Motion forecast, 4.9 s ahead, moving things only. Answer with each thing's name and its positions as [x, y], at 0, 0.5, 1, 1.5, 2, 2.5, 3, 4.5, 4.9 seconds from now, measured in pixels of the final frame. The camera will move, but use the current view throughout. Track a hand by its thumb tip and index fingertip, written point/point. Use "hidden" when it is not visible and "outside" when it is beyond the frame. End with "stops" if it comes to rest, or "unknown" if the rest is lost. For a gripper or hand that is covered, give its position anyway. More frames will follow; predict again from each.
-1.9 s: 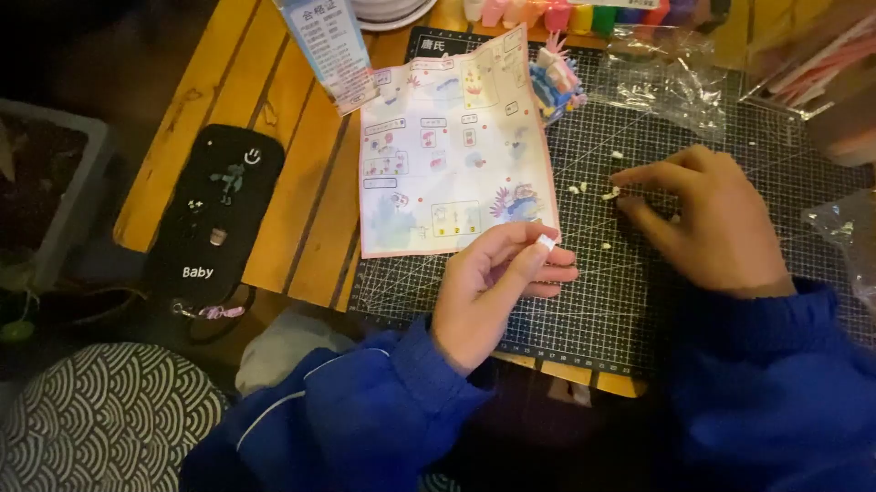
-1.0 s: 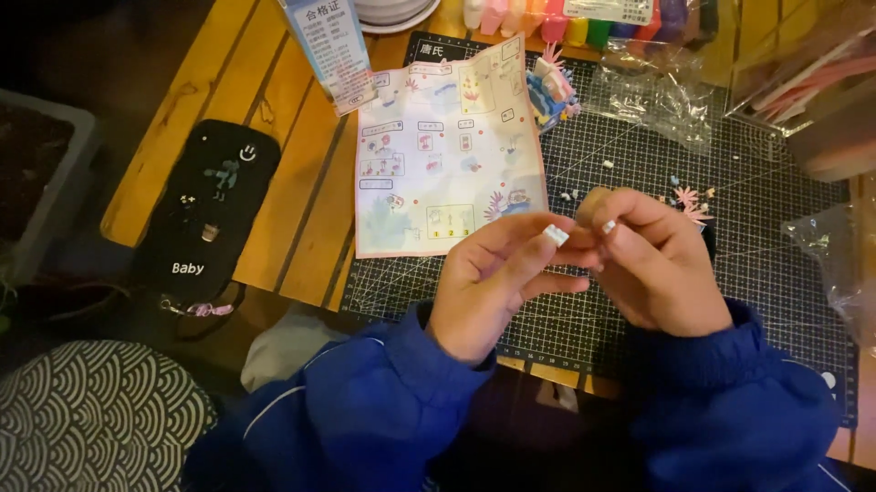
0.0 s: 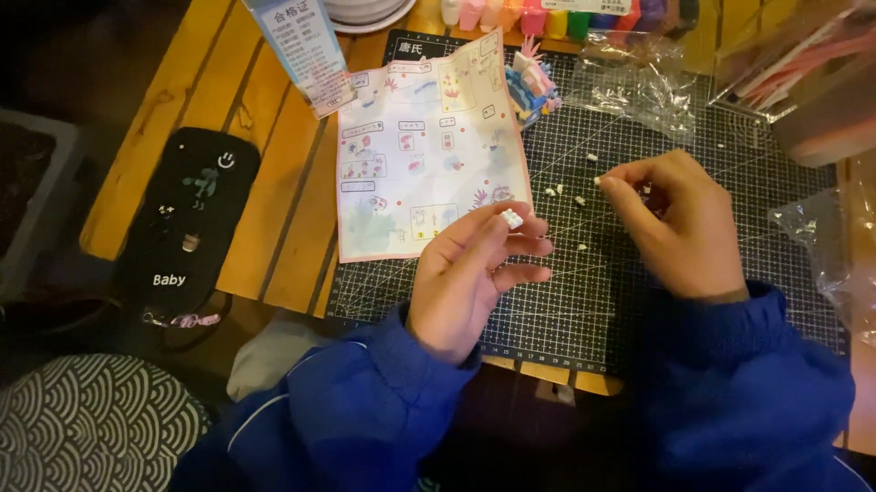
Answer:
white mini-block assembly: [511, 219] [540, 237] [548, 241] [558, 249] [561, 253] [564, 256] [570, 261] [557, 261] [550, 251]
tiny cream block: [597, 180] [566, 214] [572, 212] [570, 218] [572, 210] hidden hidden [604, 194] [604, 194]
tiny white block: [591, 156] [591, 156] [591, 156] [591, 156] [591, 156] [591, 156] [591, 156] [558, 259] hidden
left hand: [503, 226]/[530, 210] [532, 240]/[556, 233] [540, 246]/[564, 235] [548, 254]/[568, 236] [557, 262]/[566, 244] [558, 265]/[571, 248] [563, 266]/[579, 254] [550, 266]/[564, 245] [540, 256]/[550, 236]
right hand: [607, 181]/[611, 189] [577, 213]/[569, 209] [583, 205]/[577, 207] [578, 224]/[576, 219] [576, 216]/[580, 207] [611, 195]/[610, 197] [614, 182]/[620, 181] [568, 262]/[560, 244] [556, 264]/[550, 237]

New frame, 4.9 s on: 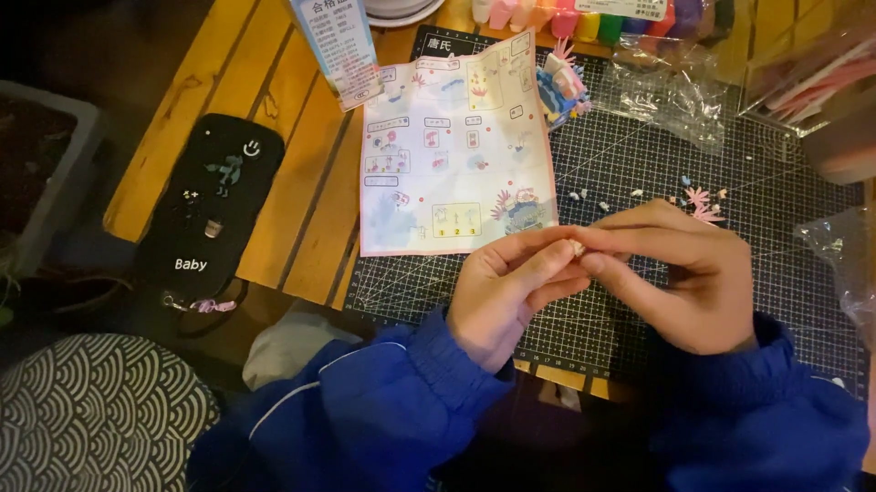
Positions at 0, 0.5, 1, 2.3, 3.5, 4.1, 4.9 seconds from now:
tiny cream block: [637, 193] [637, 193] [637, 193] hidden hidden [593, 236] [584, 237]
left hand: [565, 252]/[575, 233] [565, 255]/[571, 234] [568, 256]/[567, 231] [569, 250]/[554, 226] [569, 259]/[586, 244] [566, 247]/[580, 223] [571, 248]/[574, 220]
right hand: [584, 261]/[579, 233] [573, 266]/[577, 240] [578, 265]/[577, 238] [623, 228]/[631, 183] [633, 187]/[638, 183] [596, 242]/[598, 227] [592, 245]/[591, 234]

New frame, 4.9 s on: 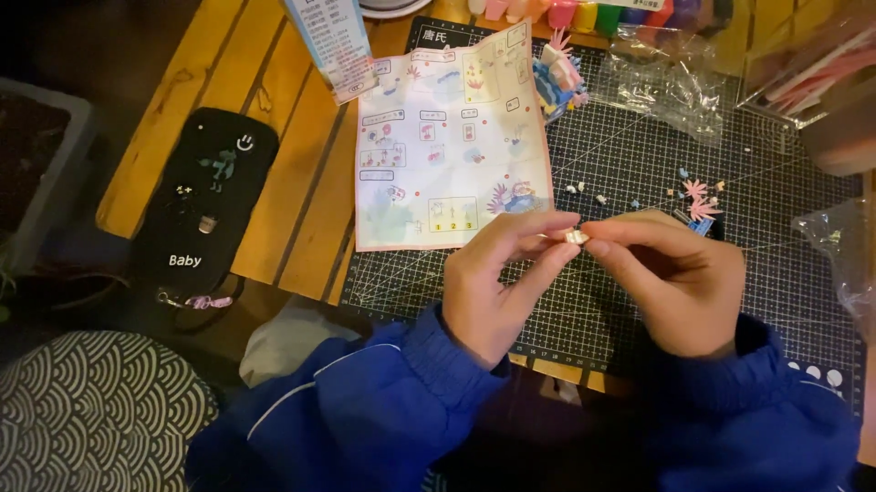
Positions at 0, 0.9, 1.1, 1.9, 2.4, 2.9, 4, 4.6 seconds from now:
white mini-block assembly: [575, 236] [581, 242] [581, 241] [588, 251] [589, 250] [586, 249] [559, 222] [554, 221]
left hand: [570, 250]/[573, 221] [574, 252]/[574, 226] [572, 250]/[574, 224] [583, 264]/[584, 230] [583, 263]/[582, 229] [581, 258]/[577, 226] [555, 237]/[554, 206] [549, 234]/[548, 208]
right hand: [591, 246]/[590, 234] [593, 252]/[600, 239] [593, 248]/[601, 239] [601, 261]/[603, 247] [600, 260]/[603, 250] [604, 250]/[601, 245] [599, 186]/[595, 176] [593, 194]/[591, 189]

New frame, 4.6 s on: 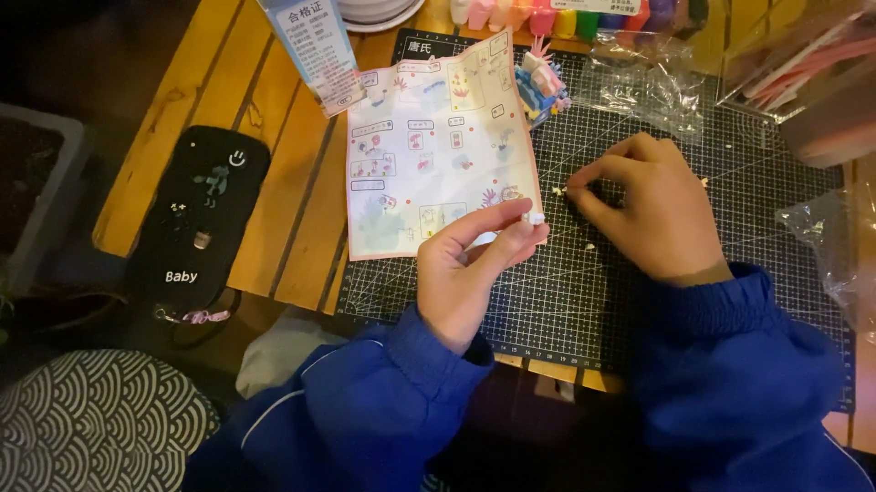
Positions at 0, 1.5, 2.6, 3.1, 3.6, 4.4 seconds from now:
tiny cream block: [564, 190] [544, 226] hidden hidden hidden hidden
right hand: [576, 191]/[573, 186] [557, 227]/[552, 219] [556, 234]/[563, 231] [627, 181]/[624, 183] [588, 207]/[591, 194] [562, 222]/[555, 216]

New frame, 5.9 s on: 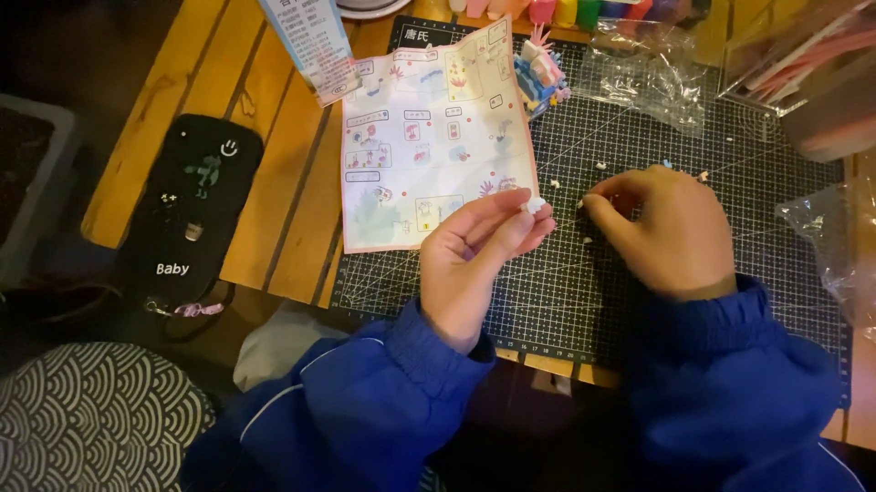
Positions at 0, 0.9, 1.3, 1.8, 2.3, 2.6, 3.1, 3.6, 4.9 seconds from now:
white mini-block assembly: [535, 205] [530, 208] [538, 210] [538, 213] [590, 176] [582, 181] [576, 178] [560, 169] [580, 181]
tiny white block: [554, 183] [562, 184] [543, 207] hidden hidden hidden hidden hidden hidden
tiny cream block: [580, 204] hidden hidden hidden [588, 203] [588, 203] [588, 203] [588, 203] [594, 185]
left hand: [529, 221]/[531, 198] [526, 221]/[526, 200] [532, 224]/[536, 199] [532, 226]/[537, 204] [586, 184]/[591, 131] [579, 187]/[581, 143] [578, 196]/[579, 145] [570, 187]/[558, 163] [573, 200]/[577, 174]
right hand: [591, 197]/[592, 201] [567, 188]/[571, 187] [553, 209]/[558, 199] [550, 218]/[553, 202] [591, 185]/[592, 172] [582, 188]/[590, 189] [593, 182]/[573, 167] [599, 207]/[595, 189] [596, 184]/[602, 179]

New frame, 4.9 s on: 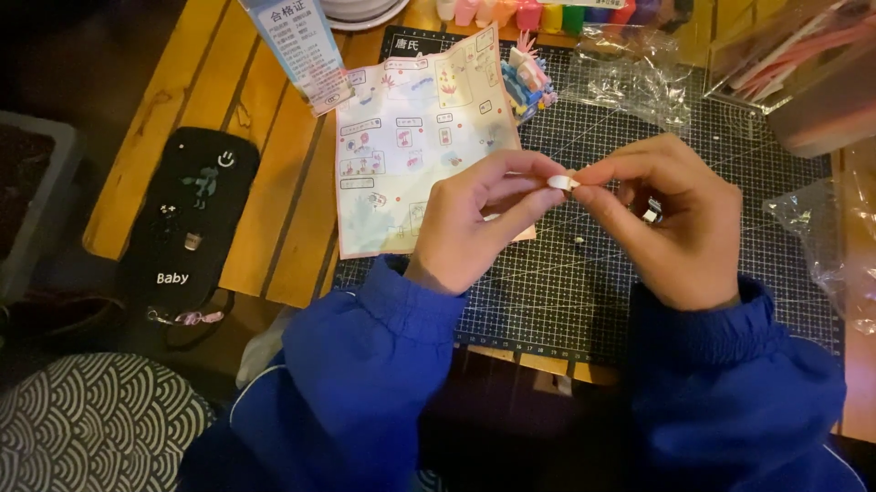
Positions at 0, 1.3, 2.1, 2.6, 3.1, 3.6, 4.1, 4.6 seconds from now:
white mini-block assembly: [560, 182] [545, 175] [539, 172] [546, 175] [542, 181] [533, 168] [543, 172] [543, 179]
tiny white block: [588, 167] [588, 167] [588, 167] [588, 167] [572, 172] [552, 179] [550, 174] hidden
left hand: [554, 200]/[557, 175] [542, 187]/[541, 170] [537, 187]/[536, 167] [543, 185]/[544, 169] [541, 190]/[546, 169] [530, 176]/[538, 152] [540, 181]/[542, 164] [535, 180]/[545, 163]
right hand: [576, 184]/[581, 179] [558, 186]/[562, 175] [547, 190]/[554, 187] [620, 163]/[612, 154] [591, 174]/[596, 165] [560, 179]/[559, 180] stops

